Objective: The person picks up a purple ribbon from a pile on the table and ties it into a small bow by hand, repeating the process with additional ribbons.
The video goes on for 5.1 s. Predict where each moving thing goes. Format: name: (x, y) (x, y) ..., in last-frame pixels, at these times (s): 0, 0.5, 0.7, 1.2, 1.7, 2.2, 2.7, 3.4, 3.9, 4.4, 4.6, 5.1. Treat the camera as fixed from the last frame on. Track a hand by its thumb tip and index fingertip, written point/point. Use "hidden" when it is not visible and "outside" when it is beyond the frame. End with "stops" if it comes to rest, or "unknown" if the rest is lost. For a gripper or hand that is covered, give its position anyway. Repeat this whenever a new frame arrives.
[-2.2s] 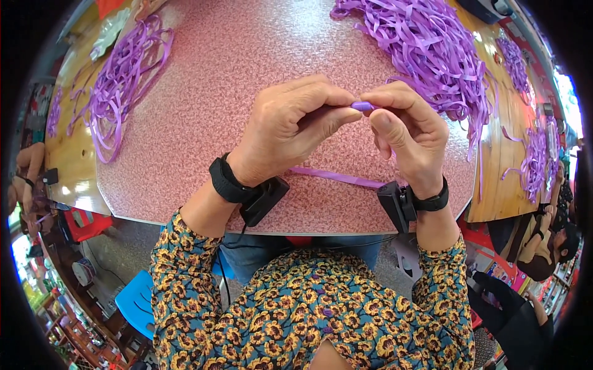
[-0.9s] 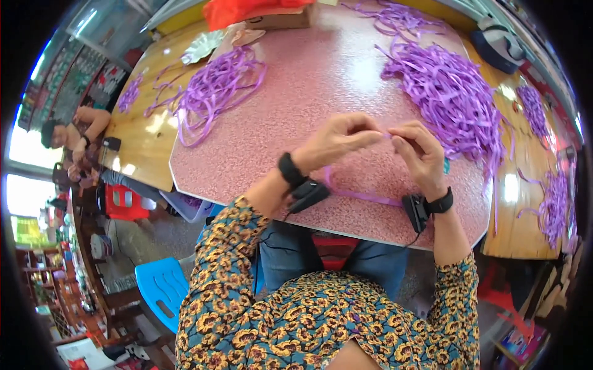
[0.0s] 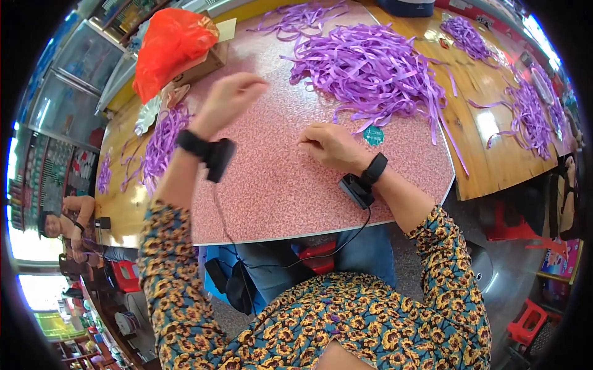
purple ribbon: hidden (300, 35) (264, 33) (298, 133) (290, 137) (297, 130) (292, 130) (298, 132) (296, 137) (299, 130) (296, 131) (290, 127)
left hand: (255, 89)/(258, 83) (287, 36)/(295, 31) (237, 39)/(252, 30) (286, 139)/(295, 136) (278, 149)/(281, 148) (294, 135)/(299, 136) (278, 135)/(284, 134) (293, 146)/(295, 141) (296, 149)/(294, 143) (297, 146)/(296, 139) (285, 144)/(286, 140) (289, 138)/(289, 132)
right hand: (302, 147)/(303, 142) (301, 147)/(302, 142) (307, 127)/(305, 123) (292, 142)/(286, 129) (307, 127)/(307, 121) (299, 136)/(294, 125) (308, 129)/(304, 123) (299, 130)/(302, 135) (303, 136)/(304, 141) (299, 134)/(301, 139) (303, 128)/(304, 130) (297, 127)/(300, 131)

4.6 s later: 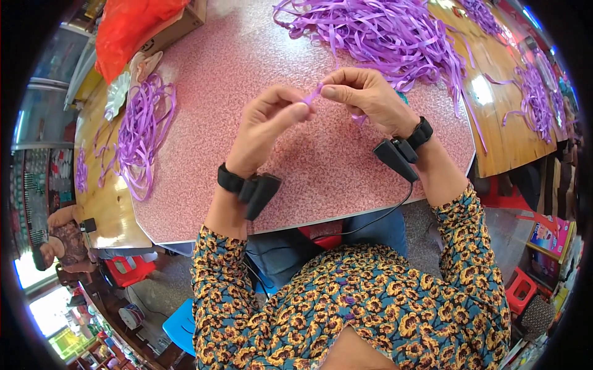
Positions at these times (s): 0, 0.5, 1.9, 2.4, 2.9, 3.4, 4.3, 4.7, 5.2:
left hand: (302, 111)/(303, 105) (303, 103)/(304, 95) (294, 93)/(299, 95) (306, 99)/(306, 93) (302, 101)/(302, 96) (306, 103)/(304, 93) (309, 104)/(303, 98) (307, 100)/(295, 91) (305, 97)/(303, 91)
right hand: (324, 90)/(323, 93) (316, 89)/(317, 93) (317, 102)/(311, 94) (320, 100)/(317, 92) (317, 105)/(315, 97) (319, 100)/(317, 95) (319, 97)/(316, 92) (321, 93)/(318, 93) (319, 88)/(314, 93)

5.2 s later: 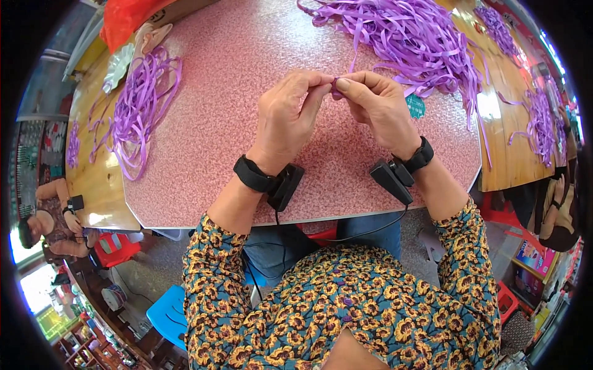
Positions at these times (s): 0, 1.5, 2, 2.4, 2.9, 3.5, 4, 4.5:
left hand: (327, 87)/(326, 80) (328, 92)/(330, 83) (328, 95)/(325, 86) (330, 95)/(326, 88) (332, 99)/(327, 91) (332, 93)/(328, 86) (333, 89)/(330, 84) (337, 89)/(332, 84)
right hand: (343, 80)/(336, 85) (350, 79)/(350, 91) (342, 93)/(336, 87) (342, 96)/(336, 89) (346, 96)/(340, 91) (345, 95)/(343, 89) (350, 87)/(346, 84) (350, 86)/(349, 81)

